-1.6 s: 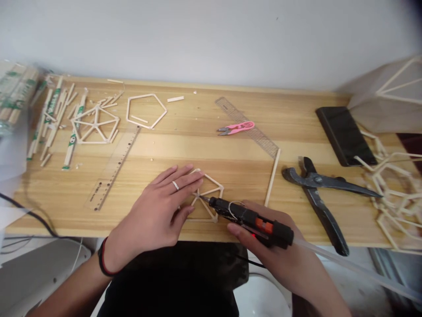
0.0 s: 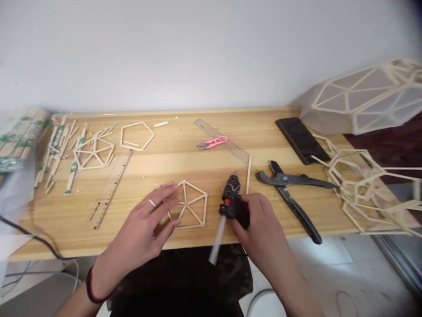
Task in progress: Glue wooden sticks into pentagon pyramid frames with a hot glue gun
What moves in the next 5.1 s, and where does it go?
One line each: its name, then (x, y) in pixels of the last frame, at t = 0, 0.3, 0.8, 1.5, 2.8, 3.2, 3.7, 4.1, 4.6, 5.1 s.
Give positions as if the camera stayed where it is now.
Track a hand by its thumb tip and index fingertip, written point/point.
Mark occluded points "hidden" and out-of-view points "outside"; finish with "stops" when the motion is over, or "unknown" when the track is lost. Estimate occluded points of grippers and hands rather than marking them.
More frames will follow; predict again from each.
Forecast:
black hot glue gun: (233, 199) (233, 193) (224, 188) (228, 170) stops
right hand: (227, 207)/(234, 204) (233, 210)/(235, 194) (212, 215)/(205, 205) (221, 175)/(220, 168) (200, 225)/(188, 204) (199, 224)/(188, 203) (199, 223)/(188, 203) (198, 223)/(187, 206) (198, 222)/(187, 205) (199, 215)/(184, 204)

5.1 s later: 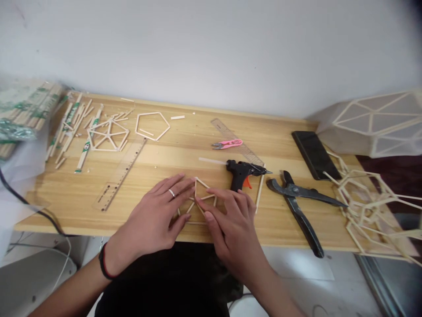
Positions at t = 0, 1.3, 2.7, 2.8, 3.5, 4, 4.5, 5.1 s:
spoked wooden pentagon frame: (195, 200) (195, 201) (195, 201) (196, 200) (195, 196) (193, 207) (179, 205) (181, 203)
left hand: (189, 212)/(199, 191) (188, 213)/(196, 191) (188, 213)/(198, 191) (187, 213)/(198, 191) (187, 216)/(189, 214) (179, 189)/(174, 193) (174, 210)/(178, 202) (174, 210)/(186, 197)
right hand: (210, 212)/(195, 199) (201, 206)/(196, 216) (204, 211)/(194, 200) (200, 215)/(192, 199) (202, 216)/(203, 217) (211, 194)/(204, 189) (201, 223)/(175, 205) (205, 224)/(179, 205)

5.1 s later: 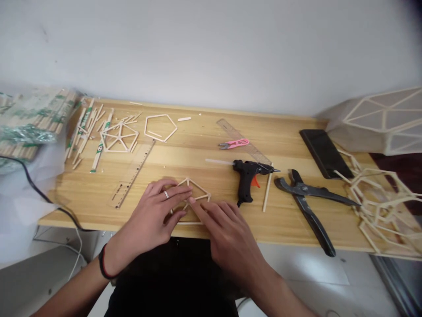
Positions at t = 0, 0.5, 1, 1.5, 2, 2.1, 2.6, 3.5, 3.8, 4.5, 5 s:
black hot glue gun: (249, 173) (249, 173) (249, 173) (249, 173) (250, 172) (247, 171) (262, 191) (233, 211) (234, 212) (235, 213) (236, 216)
left hand: (182, 208)/(194, 195) (183, 207)/(195, 195) (182, 207)/(194, 192) (184, 209)/(192, 203) (181, 215)/(192, 207) (179, 217)/(193, 208) (179, 218)/(194, 210) (179, 216)/(196, 209) (181, 217)/(196, 208) stops
right hand: (213, 221)/(187, 203) (196, 220)/(186, 213) (210, 222)/(187, 205) (236, 205)/(222, 197) (233, 179)/(251, 178) (237, 180)/(251, 177) (244, 198)/(244, 201) (215, 213)/(234, 232) (215, 213)/(233, 231) (215, 214)/(230, 230) (216, 216)/(235, 234)

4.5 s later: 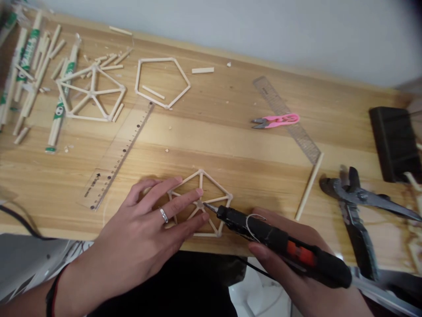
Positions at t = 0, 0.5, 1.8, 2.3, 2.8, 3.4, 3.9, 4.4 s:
black hot glue gun: (282, 244) (283, 247) (275, 247) (273, 248) (277, 254) (283, 254) (280, 250) (300, 251)
right hand: (239, 231)/(257, 253) (240, 233)/(265, 259) (234, 234)/(258, 261) (230, 232)/(256, 260) (233, 238)/(259, 266) (238, 238)/(259, 265) (237, 236)/(255, 261) (257, 236)/(262, 252)

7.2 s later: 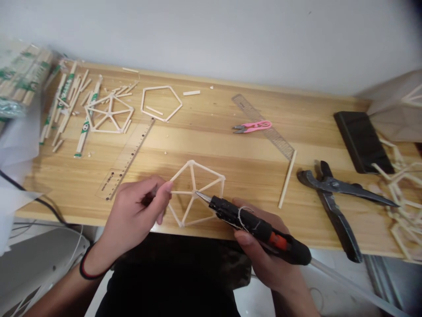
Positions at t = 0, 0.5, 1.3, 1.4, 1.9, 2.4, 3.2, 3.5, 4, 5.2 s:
black hot glue gun: (258, 229) (261, 228) (254, 233) (252, 232) (253, 233) (265, 230) (248, 174) (231, 159) hidden (205, 98)
spoked wooden pentagon frame: (194, 192) (193, 192) (192, 191) (192, 190) (191, 190) (192, 190) (184, 175) (185, 170) (218, 97) (222, 116)
left hand: (170, 184)/(162, 213) (167, 183)/(161, 210) (166, 182)/(160, 210) (166, 183)/(160, 210) (166, 181)/(162, 208) (165, 181)/(159, 208) (154, 175)/(156, 191) (152, 170)/(152, 189) (178, 72)/(168, 121) (190, 72)/(204, 119)
right hand: (224, 222)/(247, 243) (228, 222)/(241, 244) (220, 225)/(243, 242) (219, 224)/(241, 241) (219, 224)/(243, 245) (236, 222)/(242, 242) (238, 179)/(246, 173) (225, 169)/(229, 160) unknown

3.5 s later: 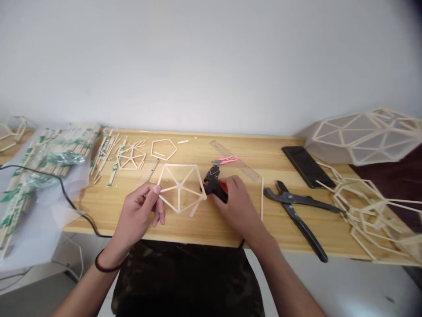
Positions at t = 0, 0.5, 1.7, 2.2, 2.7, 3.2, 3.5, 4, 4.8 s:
black hot glue gun: (214, 183) hidden (190, 150) stops
spoked wooden pentagon frame: (180, 187) (193, 151) (197, 158) (200, 157) (205, 157) (207, 161) (208, 162) (207, 161) (205, 159)
left hand: (163, 185)/(162, 200) (174, 144)/(171, 162) (180, 141)/(190, 160) (186, 147)/(191, 160) (192, 159)/(195, 167) (193, 165)/(196, 165) (192, 165)/(198, 165) (191, 165)/(195, 166) (192, 163)/(196, 162)

